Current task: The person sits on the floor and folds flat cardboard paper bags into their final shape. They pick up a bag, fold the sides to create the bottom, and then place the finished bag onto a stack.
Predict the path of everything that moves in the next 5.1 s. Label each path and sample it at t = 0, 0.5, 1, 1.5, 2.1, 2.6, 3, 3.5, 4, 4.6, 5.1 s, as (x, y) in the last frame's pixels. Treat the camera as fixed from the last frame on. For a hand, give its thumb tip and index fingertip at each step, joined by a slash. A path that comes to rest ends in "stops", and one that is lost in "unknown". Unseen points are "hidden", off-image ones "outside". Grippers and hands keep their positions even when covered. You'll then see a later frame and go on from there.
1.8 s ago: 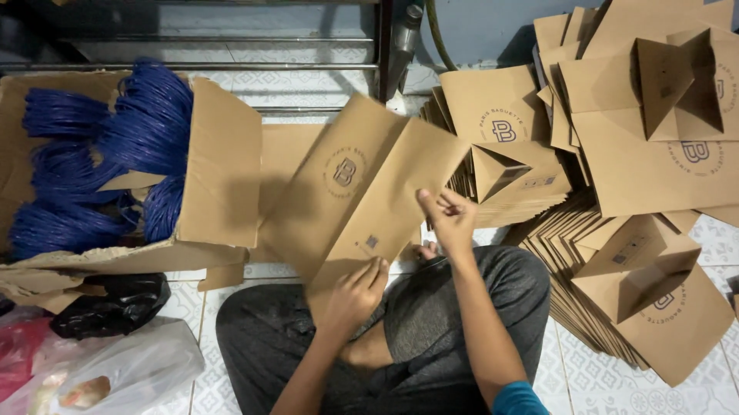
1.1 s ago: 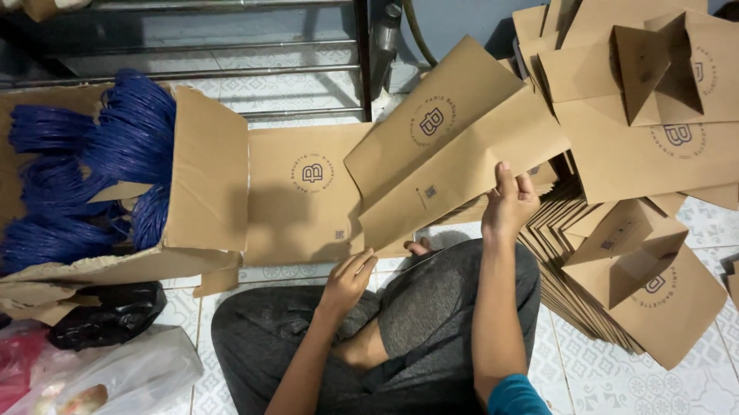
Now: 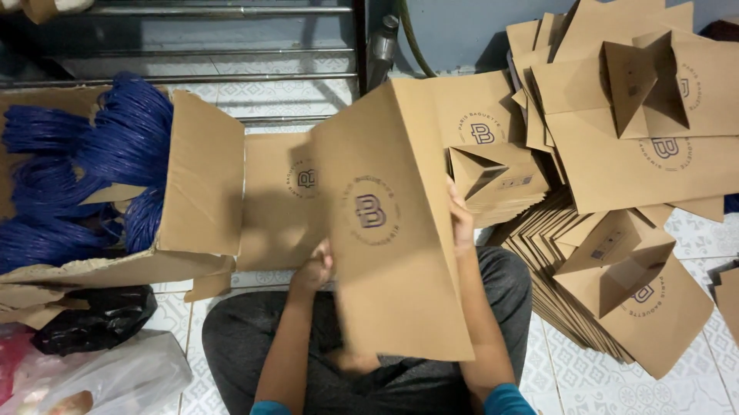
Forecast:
brown paper bag with blue logo: (390, 219) (332, 222) (334, 198) (340, 197) (341, 203) (345, 203) (350, 187) (347, 182) (335, 193) (333, 201) (338, 200)
left hand: (347, 242)/(352, 219) (284, 256)/(292, 243) (278, 246)/(296, 250) (287, 229)/(286, 212) (293, 220)/(290, 214) (307, 218)/(292, 206) (304, 205)/(280, 190) (328, 217)/(306, 195) (343, 232)/(316, 213) (323, 219)/(301, 199) (347, 238)/(338, 225)
right hand: (444, 193)/(440, 172) (397, 184)/(393, 195) (414, 183)/(413, 176) (381, 197)/(391, 180) (384, 195)/(396, 181) (373, 204)/(382, 201) (381, 194)/(390, 195) (368, 187)/(374, 192) (363, 207)/(358, 222) (350, 230)/(350, 241) (364, 234)/(371, 228)

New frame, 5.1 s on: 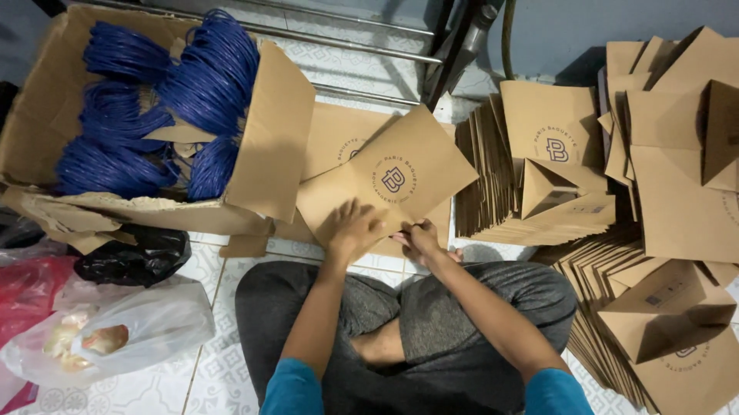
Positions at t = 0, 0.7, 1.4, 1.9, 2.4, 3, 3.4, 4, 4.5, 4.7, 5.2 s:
brown paper bag with blue logo: (386, 186) (379, 193) (379, 195) (375, 197) (374, 195) (372, 195) (379, 197) (376, 191) (441, 173) (530, 134) (353, 138)
left hand: (390, 226)/(381, 211) (369, 212)/(363, 192) (373, 209)/(359, 185) (326, 194)/(299, 200) (373, 208)/(358, 186) (374, 211)/(358, 185) (341, 191)/(322, 181) (329, 193)/(325, 188) (347, 195)/(334, 191) (367, 199)/(374, 195) (365, 191)/(348, 178)
right hand: (404, 225)/(410, 221) (351, 233)/(356, 244) (353, 192)/(347, 177) (398, 171)/(412, 154) (405, 172)/(412, 156) (366, 185)/(369, 164) (423, 176)/(443, 163) (434, 174)/(445, 177) (521, 181)/(547, 168) (585, 240)/(649, 257) (398, 246)/(397, 238)

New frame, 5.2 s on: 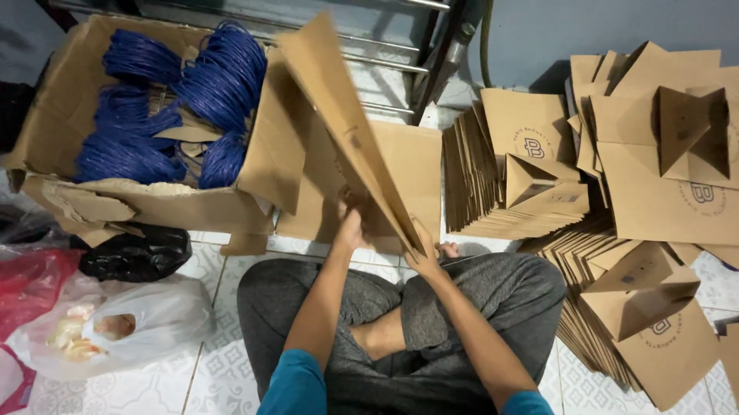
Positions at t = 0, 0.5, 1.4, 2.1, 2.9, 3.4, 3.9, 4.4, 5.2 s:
brown paper bag with blue logo: (352, 138) (362, 149) (385, 152) (455, 163) (460, 176) (440, 177) (429, 171) (434, 170) (414, 165)
left hand: (365, 189)/(347, 179) (335, 186)/(317, 179) (420, 237)/(368, 186) (415, 228)/(414, 195) (432, 237)/(425, 224) (398, 204)/(389, 191) (407, 217)/(403, 188) (401, 231)/(407, 226) (430, 245)/(415, 221)
right hand: (400, 238)/(397, 233) (401, 244)/(425, 189) (407, 238)/(433, 206) (430, 242)/(426, 184) (452, 235)/(452, 224) (472, 239)/(475, 223) (459, 201)/(468, 190) (448, 237)/(448, 227) (476, 221)/(462, 212)

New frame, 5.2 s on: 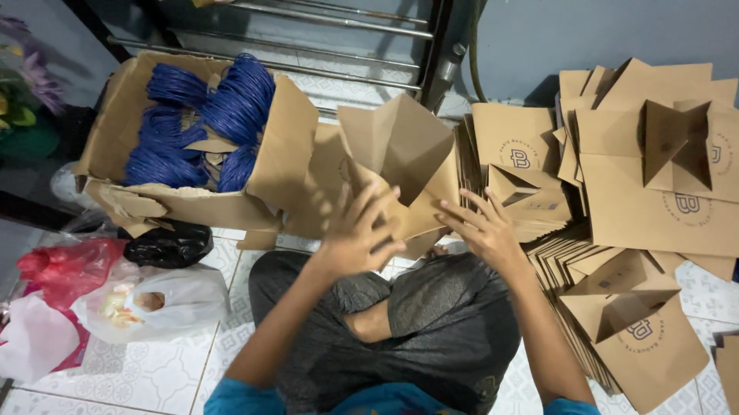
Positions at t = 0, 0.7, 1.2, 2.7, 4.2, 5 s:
brown paper bag with blue logo: (401, 175) (410, 176) (408, 175) (453, 169) (436, 166) (443, 188)
left hand: (407, 243)/(396, 222) (379, 206)/(393, 200) (382, 203)/(379, 201) (428, 225)/(427, 213) (435, 204)/(436, 185) (396, 205)/(380, 190)
right hand: (454, 225)/(441, 216) (394, 212)/(397, 199) (396, 216)/(395, 210) (453, 224)/(463, 222) (445, 204)/(446, 195) (443, 241)/(450, 220)

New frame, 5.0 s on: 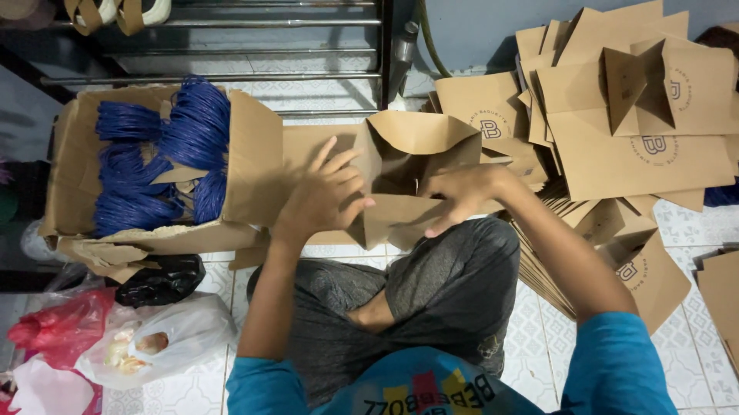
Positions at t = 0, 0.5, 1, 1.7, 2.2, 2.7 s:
brown paper bag with blue logo: (416, 179) (407, 178) (404, 176) (405, 170) (400, 167) (383, 172)
left hand: (373, 204)/(354, 193) (371, 182)/(360, 181) (370, 178)/(361, 171) (396, 231)/(390, 216) (398, 225)/(394, 224) (405, 231)/(398, 213)
right hand: (424, 232)/(429, 208) (458, 213)/(465, 194) (435, 199)/(442, 173) (417, 221)/(417, 208) (401, 226)/(403, 223) (445, 198)/(430, 197)

